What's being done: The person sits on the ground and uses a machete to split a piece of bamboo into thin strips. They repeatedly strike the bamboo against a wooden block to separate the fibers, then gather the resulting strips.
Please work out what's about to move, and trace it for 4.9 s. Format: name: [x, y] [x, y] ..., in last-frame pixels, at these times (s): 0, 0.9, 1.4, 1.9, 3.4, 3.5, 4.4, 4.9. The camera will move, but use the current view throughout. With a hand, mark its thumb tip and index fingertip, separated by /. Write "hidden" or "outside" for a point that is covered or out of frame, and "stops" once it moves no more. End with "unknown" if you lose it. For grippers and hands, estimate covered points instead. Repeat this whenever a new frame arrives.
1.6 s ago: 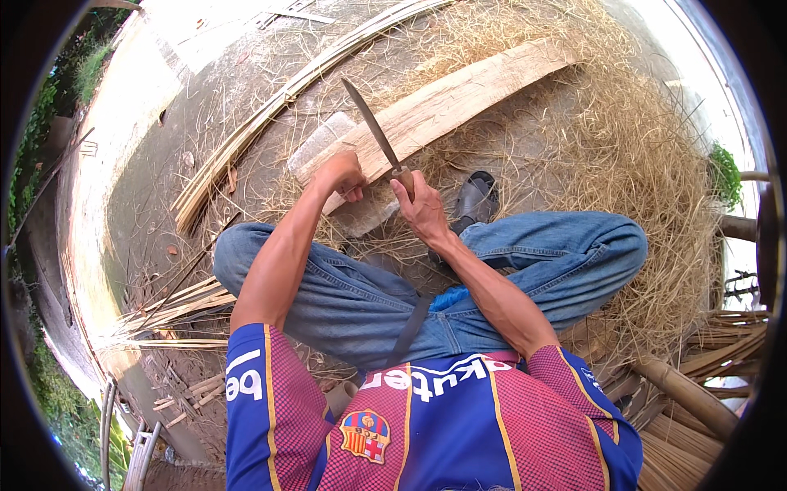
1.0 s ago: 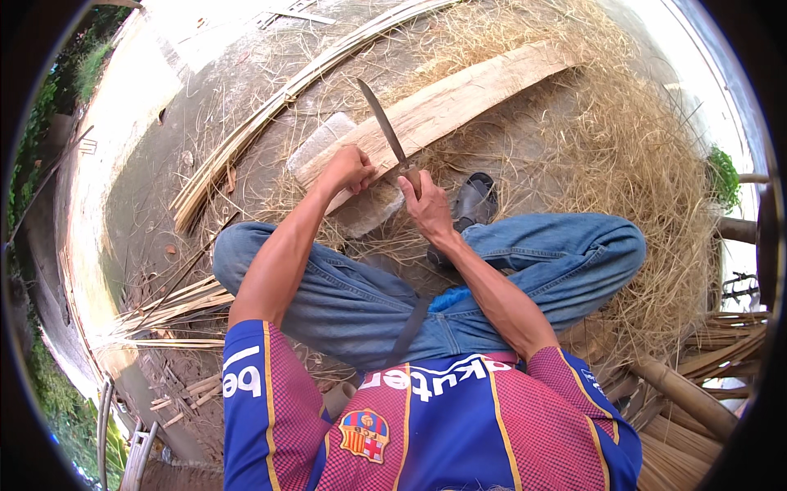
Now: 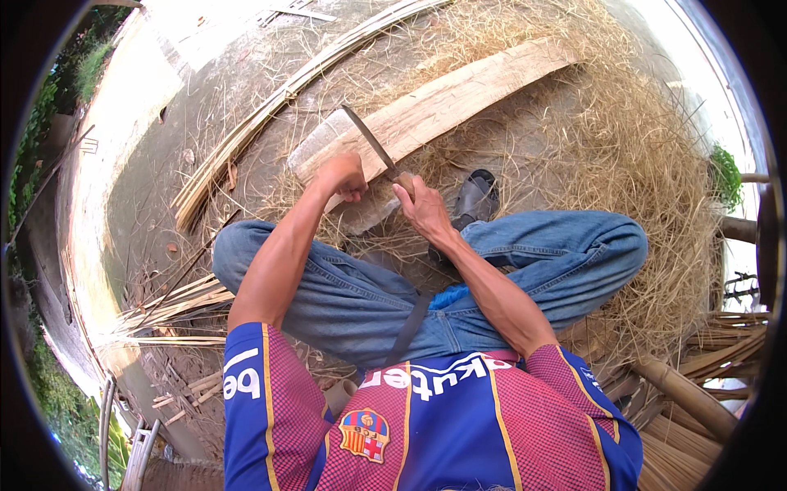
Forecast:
machete with wooden handle: [378, 149] [392, 134] [381, 144] [377, 149] [413, 138] [415, 136] [393, 136] [383, 140]
left hand: [363, 188]/[357, 195] [374, 171]/[370, 182] [369, 175]/[367, 182] [370, 178]/[364, 182] [391, 188]/[386, 197] [390, 188]/[385, 196] [365, 182]/[364, 187] [366, 178]/[363, 184]
right hand: [396, 188]/[411, 189] [401, 180]/[412, 183] [396, 188]/[410, 189] [392, 187]/[406, 186] [399, 174]/[401, 181] [400, 172]/[403, 179] [402, 178]/[415, 180] [393, 185]/[406, 181]

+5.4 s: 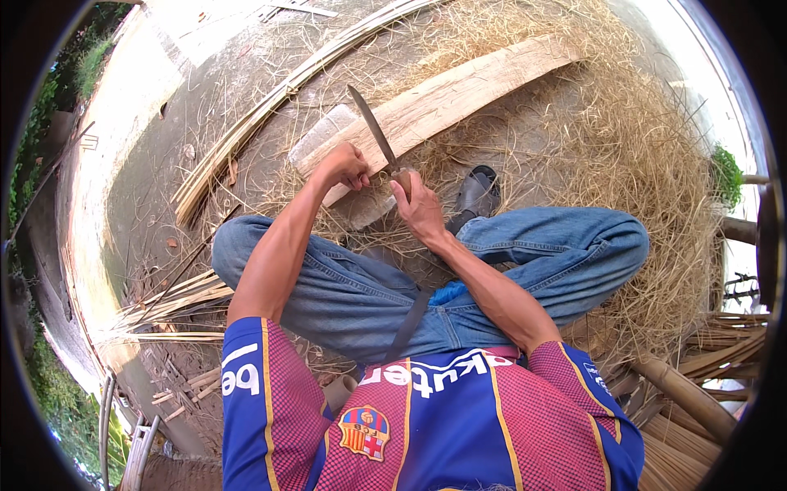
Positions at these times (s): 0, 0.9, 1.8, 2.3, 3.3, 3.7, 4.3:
machete with wooden handle: [381, 141] [409, 109] [434, 87] [362, 189] [530, 132] [515, 131] [501, 142]
left hand: [367, 169]/[365, 172] [371, 206]/[354, 201] [375, 210]/[363, 201] [266, 109]/[265, 111] [331, 100]/[326, 101] [182, 114]/[198, 97] [295, 302]/[297, 297]
right hand: [392, 184]/[405, 182] [394, 152]/[400, 144] [409, 118]/[418, 109] [386, 223]/[394, 219] [518, 136]/[515, 144] [502, 149]/[511, 152] [482, 153]/[498, 159]

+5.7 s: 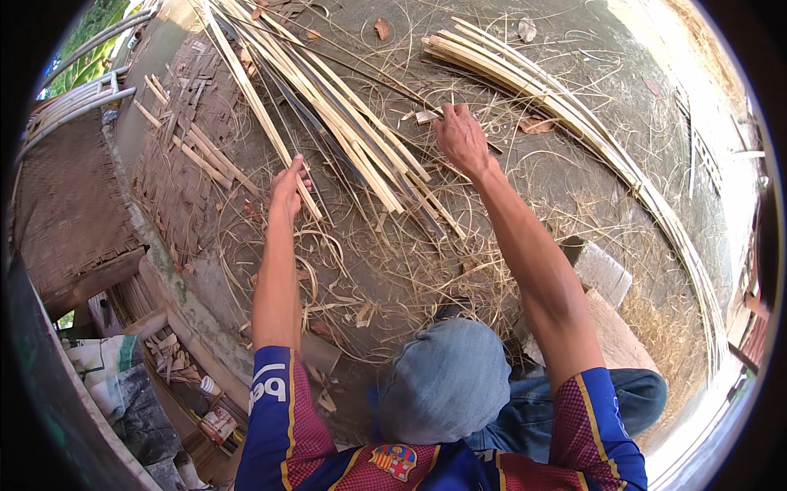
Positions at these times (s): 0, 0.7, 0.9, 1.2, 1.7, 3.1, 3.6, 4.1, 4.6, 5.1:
loose bundle of bamboo strips: [307, 96] [300, 92] [297, 87] [298, 84] [316, 85] [624, 159] [565, 228] [545, 230] [576, 250] [500, 195]
thin bamboo tying strand: hidden [491, 135] [491, 135] [491, 135] [518, 177] hidden hidden [670, 398] [691, 384] hidden
left hand: [301, 155]/[300, 165] [327, 111]/[336, 119] [321, 114]/[334, 121] [296, 121]/[336, 127] [328, 105]/[342, 107] [601, 232]/[599, 240] [583, 242]/[579, 246] [569, 245]/[569, 249] [565, 362]/[548, 350] [583, 216]/[539, 206]
right hand: [436, 120]/[446, 117] [376, 153]/[405, 154] [360, 173]/[389, 157] [324, 223]/[363, 176] [393, 180]/[404, 156] [662, 374]/[668, 347] [697, 388]/[694, 368] [655, 388]/[652, 384] [694, 409]/[688, 410] unknown

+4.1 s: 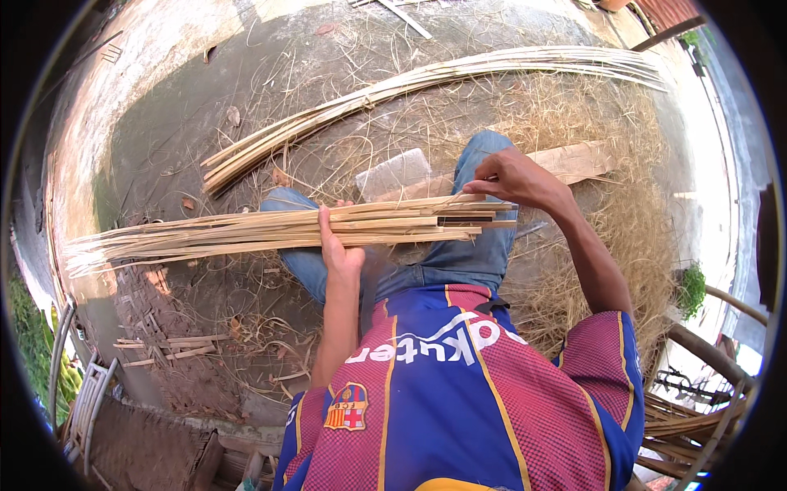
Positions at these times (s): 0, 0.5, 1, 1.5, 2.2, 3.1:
loose bundle of bamboo strips: [283, 230] [277, 231] [271, 232] [252, 233] [252, 233] [254, 226]
thin bamboo tying strand: [461, 193] [521, 146] [704, 124] [334, 192] [320, 161] [461, 112]
left hand: [322, 208]/[336, 204] [331, 269]/[349, 266] [296, 199]/[290, 214] [302, 192]/[294, 185] [304, 172]/[300, 171] [199, 241]/[213, 241]
right hand: [470, 196]/[480, 192] [555, 152]/[561, 157] [695, 133]/[694, 136] [368, 182]/[392, 186] [352, 160]/[355, 167] [480, 125]/[472, 134]

